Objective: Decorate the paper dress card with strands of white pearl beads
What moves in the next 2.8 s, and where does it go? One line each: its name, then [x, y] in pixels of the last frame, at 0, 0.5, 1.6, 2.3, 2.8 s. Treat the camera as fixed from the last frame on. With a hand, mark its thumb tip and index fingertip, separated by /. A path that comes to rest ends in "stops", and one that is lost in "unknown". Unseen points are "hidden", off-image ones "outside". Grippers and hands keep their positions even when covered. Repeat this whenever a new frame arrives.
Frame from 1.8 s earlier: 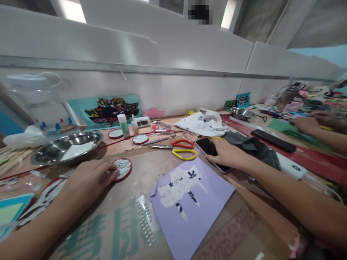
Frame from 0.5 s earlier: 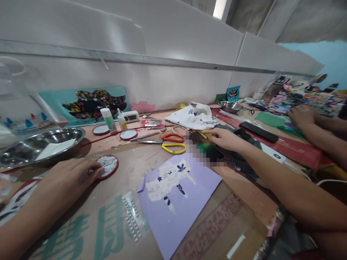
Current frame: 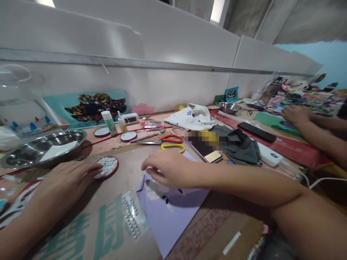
left hand: [98, 173]/[99, 169] [118, 182]/[121, 186] [121, 183]/[125, 185] [121, 186]/[125, 192] [121, 184]/[127, 187]
right hand: [148, 169]/[143, 171] [118, 188]/[117, 182] [123, 182]/[119, 183] [120, 191]/[117, 189] [120, 188]/[117, 186]

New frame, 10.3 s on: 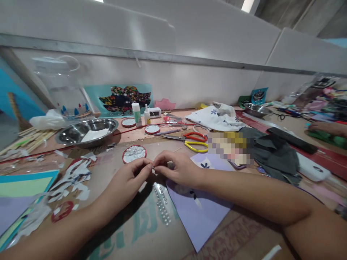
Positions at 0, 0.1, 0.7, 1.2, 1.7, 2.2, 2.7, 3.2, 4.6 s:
left hand: [155, 164]/[156, 174] [156, 165]/[156, 175] [156, 167]/[159, 170] [156, 167]/[157, 172] [156, 168]/[157, 174] [156, 170]/[158, 174] [153, 172]/[156, 181] [152, 173]/[151, 185] [152, 175]/[153, 184]
right hand: [156, 170]/[153, 168] [154, 172]/[152, 169] [157, 163]/[154, 165] [157, 166]/[153, 167] [154, 169]/[155, 167] [156, 168]/[155, 169] [157, 170]/[154, 171] [155, 175]/[155, 172] [157, 173]/[154, 172]

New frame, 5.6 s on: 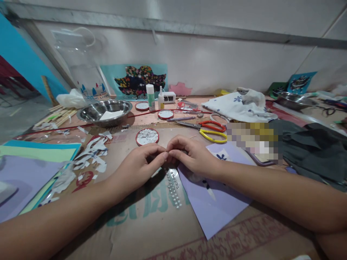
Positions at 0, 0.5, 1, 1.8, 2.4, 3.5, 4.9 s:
left hand: [168, 154]/[170, 162] [165, 156]/[166, 165] [163, 159]/[159, 168] [169, 153]/[164, 164] [169, 161]/[165, 164] [168, 166]/[168, 170] [122, 125]/[120, 124]
right hand: [169, 152]/[168, 153] [169, 154]/[167, 155] [166, 160]/[166, 159] [172, 149]/[171, 148] [176, 159]/[174, 162] [171, 168]/[170, 173] [176, 168]/[175, 169]

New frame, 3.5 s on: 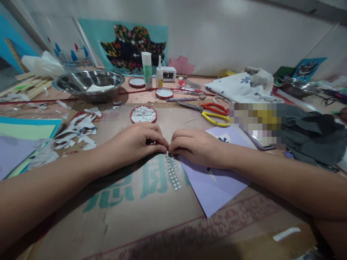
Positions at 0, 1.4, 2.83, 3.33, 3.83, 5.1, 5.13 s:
left hand: [167, 148]/[167, 152] [111, 96]/[109, 97] [137, 113]/[137, 118] unknown
right hand: [171, 149]/[170, 155] [178, 149]/[175, 150] [177, 144]/[174, 147] [176, 144]/[174, 147] [177, 145]/[173, 147] [176, 140]/[174, 138] [177, 139]/[175, 137]

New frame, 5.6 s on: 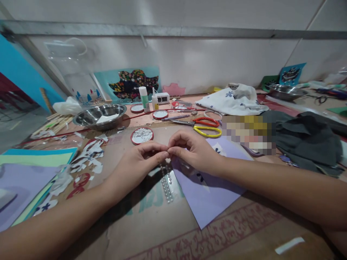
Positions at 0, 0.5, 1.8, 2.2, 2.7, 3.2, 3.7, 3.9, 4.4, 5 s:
right hand: [169, 150]/[170, 149] [168, 154]/[166, 153] [172, 146]/[174, 144] [171, 150]/[172, 148] [170, 155]/[168, 156] [168, 159]/[167, 157] [169, 158]/[169, 158] [168, 161]/[168, 159] [170, 159]/[167, 158] [171, 158]/[167, 158]

